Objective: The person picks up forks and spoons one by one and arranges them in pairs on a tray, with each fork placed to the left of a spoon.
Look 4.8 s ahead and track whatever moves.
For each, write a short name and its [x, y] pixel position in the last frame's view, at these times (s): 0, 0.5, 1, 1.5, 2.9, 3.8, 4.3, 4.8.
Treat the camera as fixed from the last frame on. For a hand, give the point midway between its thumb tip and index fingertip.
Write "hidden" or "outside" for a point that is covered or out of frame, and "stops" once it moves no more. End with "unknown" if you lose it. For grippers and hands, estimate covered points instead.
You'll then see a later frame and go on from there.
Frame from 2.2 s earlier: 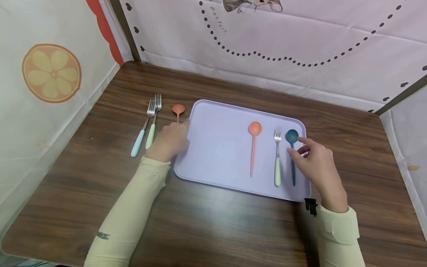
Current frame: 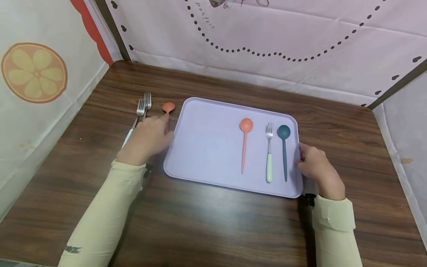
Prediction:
fork with light green handle: [144, 117] [144, 117] [144, 117] [150, 114] [152, 124] [166, 121] [172, 122] [179, 125]
left hand: [161, 129] [154, 122] [147, 123] [140, 127] [138, 133] [148, 131] [153, 132] [158, 134]

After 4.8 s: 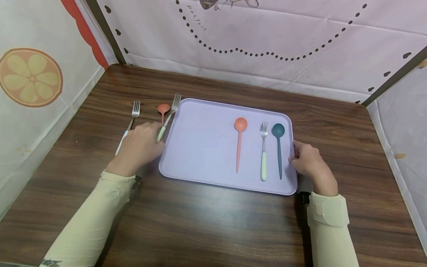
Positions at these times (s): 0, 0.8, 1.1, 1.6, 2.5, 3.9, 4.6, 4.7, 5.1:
fork with light green handle: [166, 123] [176, 128] [180, 128] [187, 131] [198, 136] [210, 141] [214, 141] stops
left hand: [152, 135] [161, 140] [164, 144] [171, 146] [181, 149] [194, 152] [198, 153] stops

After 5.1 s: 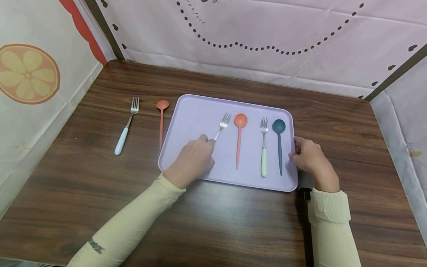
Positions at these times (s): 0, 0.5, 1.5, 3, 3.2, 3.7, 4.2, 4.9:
left hand: [200, 151] [202, 148] [208, 153] [185, 135] [183, 133] [176, 130] [166, 127] [156, 124]

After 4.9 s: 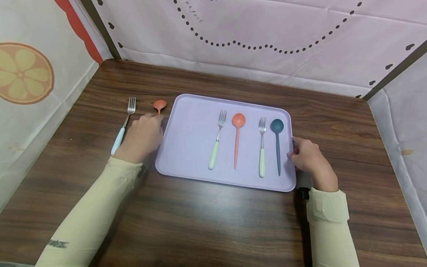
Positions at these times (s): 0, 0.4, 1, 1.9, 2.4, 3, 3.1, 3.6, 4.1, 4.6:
orange plastic spoon: [159, 119] [159, 120] [158, 121] [160, 117] [164, 118] [167, 119] [168, 119] [174, 123] [180, 126] [184, 127]
left hand: [153, 124] [152, 126] [146, 128] [148, 130] [151, 130] [154, 132] [155, 133] [161, 134] [167, 135] [171, 135]

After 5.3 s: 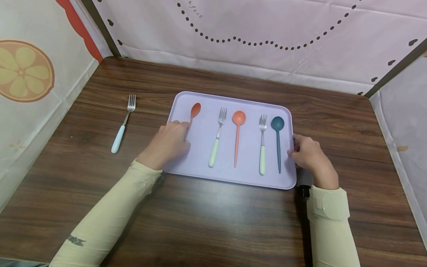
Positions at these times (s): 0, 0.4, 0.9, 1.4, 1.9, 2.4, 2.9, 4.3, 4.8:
left hand: [178, 134] [179, 135] [179, 136] [183, 133] [184, 133] [180, 133] [173, 129] [152, 124] [144, 125]

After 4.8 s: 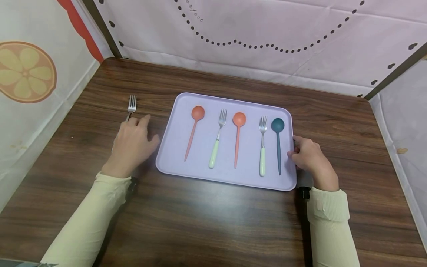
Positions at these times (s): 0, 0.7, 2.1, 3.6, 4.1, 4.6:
fork with light blue handle: [127, 119] [125, 121] [130, 127] [144, 126] [151, 127] [159, 126]
left hand: [144, 126] [128, 130] [117, 139] [133, 135] [140, 136] [147, 134]

